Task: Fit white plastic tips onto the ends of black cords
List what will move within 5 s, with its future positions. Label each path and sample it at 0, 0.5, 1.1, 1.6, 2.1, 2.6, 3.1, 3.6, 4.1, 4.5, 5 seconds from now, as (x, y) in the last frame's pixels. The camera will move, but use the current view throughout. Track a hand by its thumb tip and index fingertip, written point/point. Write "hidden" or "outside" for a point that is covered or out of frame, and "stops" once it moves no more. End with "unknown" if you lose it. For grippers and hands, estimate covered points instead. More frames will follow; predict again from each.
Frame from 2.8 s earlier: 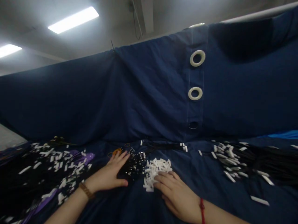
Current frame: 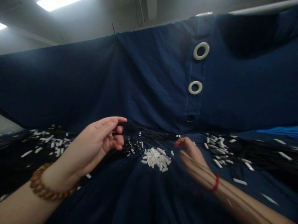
bundle of black cords with white connector: (158, 146) (181, 197) (161, 202) (160, 188) (158, 191) (157, 191) (157, 192) (159, 195) (158, 195) (157, 195) (157, 192)
small white plastic tip: hidden hidden hidden (165, 164) (159, 171) (159, 172) (158, 175) stops
left hand: (119, 120)/(125, 121) (169, 160)/(176, 162) (163, 181)/(164, 186) (160, 174)/(163, 178) (159, 177)/(162, 181) (158, 177)/(159, 182) (158, 178)/(158, 176) (157, 174)/(158, 169) (159, 177)/(162, 174) (158, 176)/(163, 176) (156, 176)/(159, 173)
right hand: (178, 149)/(176, 145) outside (169, 181)/(170, 181) (167, 166)/(165, 165) (163, 172)/(156, 169) (163, 172)/(159, 172) (161, 174)/(158, 177) (162, 173)/(159, 173) (161, 176)/(158, 177) (162, 176)/(159, 176) (163, 176)/(161, 173)

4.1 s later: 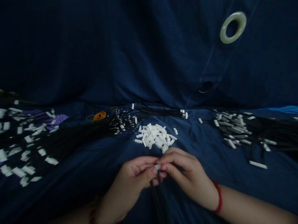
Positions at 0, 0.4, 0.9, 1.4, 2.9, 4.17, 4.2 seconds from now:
bundle of black cords with white connector: (157, 194) (158, 195) (157, 192) (157, 195) (159, 202) (156, 215) (158, 218)
left hand: (160, 167)/(163, 162) (159, 167)/(164, 164) (156, 166)/(159, 162) (159, 168)/(160, 158) (160, 172)/(161, 165) (157, 166)/(158, 159) (159, 167)/(159, 159)
right hand: (163, 166)/(159, 168) (166, 166)/(160, 168) (169, 168)/(166, 164) (165, 167)/(163, 171) (166, 172)/(163, 176) (156, 186)/(156, 191) (158, 188)/(158, 194)

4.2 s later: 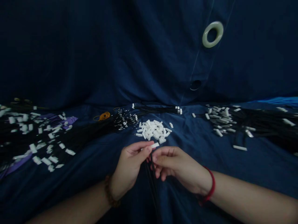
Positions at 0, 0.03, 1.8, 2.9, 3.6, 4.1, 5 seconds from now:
bundle of black cords with white connector: (152, 177) (153, 178) (161, 173) (160, 172) (160, 174) (161, 175) (163, 176)
small white plastic tip: (155, 146) (156, 145) (158, 148) (160, 151) stops
left hand: (153, 147)/(153, 143) (154, 147)/(154, 143) (155, 147)/(156, 141) (158, 150)/(159, 147) (158, 151)/(160, 148) (158, 150)/(161, 147) (161, 153)/(162, 149)
right hand: (151, 158)/(153, 163) (153, 158)/(154, 164) (244, 106)/(217, 117) (168, 163)/(173, 174) (168, 159)/(171, 173) (169, 160)/(172, 172) (168, 160)/(167, 171)

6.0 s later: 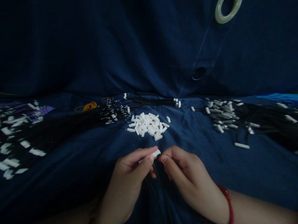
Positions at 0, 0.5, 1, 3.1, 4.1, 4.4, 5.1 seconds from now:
bundle of black cords with white connector: (157, 185) (158, 187) (155, 186) (157, 191) (151, 180) (152, 180) (154, 182)
left hand: (154, 155)/(157, 148) (156, 158)/(159, 149) (154, 152)/(157, 147) (154, 154)/(158, 149) (148, 149)/(151, 144) (149, 151)/(152, 146) (152, 153)/(155, 148)
right hand: (163, 158)/(165, 173) (163, 156)/(166, 173) (168, 163)/(163, 152) (240, 130)/(203, 157) (163, 160)/(167, 177) (162, 161)/(164, 176) (163, 165)/(170, 178)

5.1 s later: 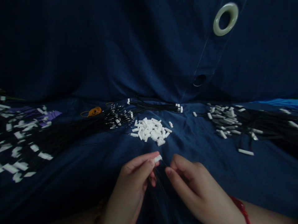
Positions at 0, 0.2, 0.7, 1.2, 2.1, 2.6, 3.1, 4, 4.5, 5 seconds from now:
right hand: (168, 170)/(174, 184) (165, 167)/(167, 179) (170, 169)/(166, 163) (175, 187)/(167, 190) (175, 184)/(168, 186) (262, 133)/(219, 140) (194, 172)/(180, 184) (172, 175)/(174, 186) (171, 176)/(178, 190) (171, 177)/(180, 191)

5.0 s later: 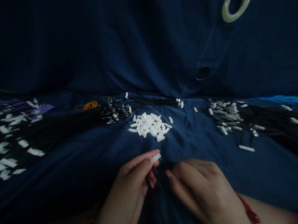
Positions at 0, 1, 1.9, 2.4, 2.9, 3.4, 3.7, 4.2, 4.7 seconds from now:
bundle of black cords with white connector: (157, 187) (156, 189) (156, 192) (158, 194) (156, 192) (156, 187) (158, 187) stops
right hand: (171, 174)/(181, 189) (176, 179)/(170, 173) (204, 196)/(194, 192) unknown

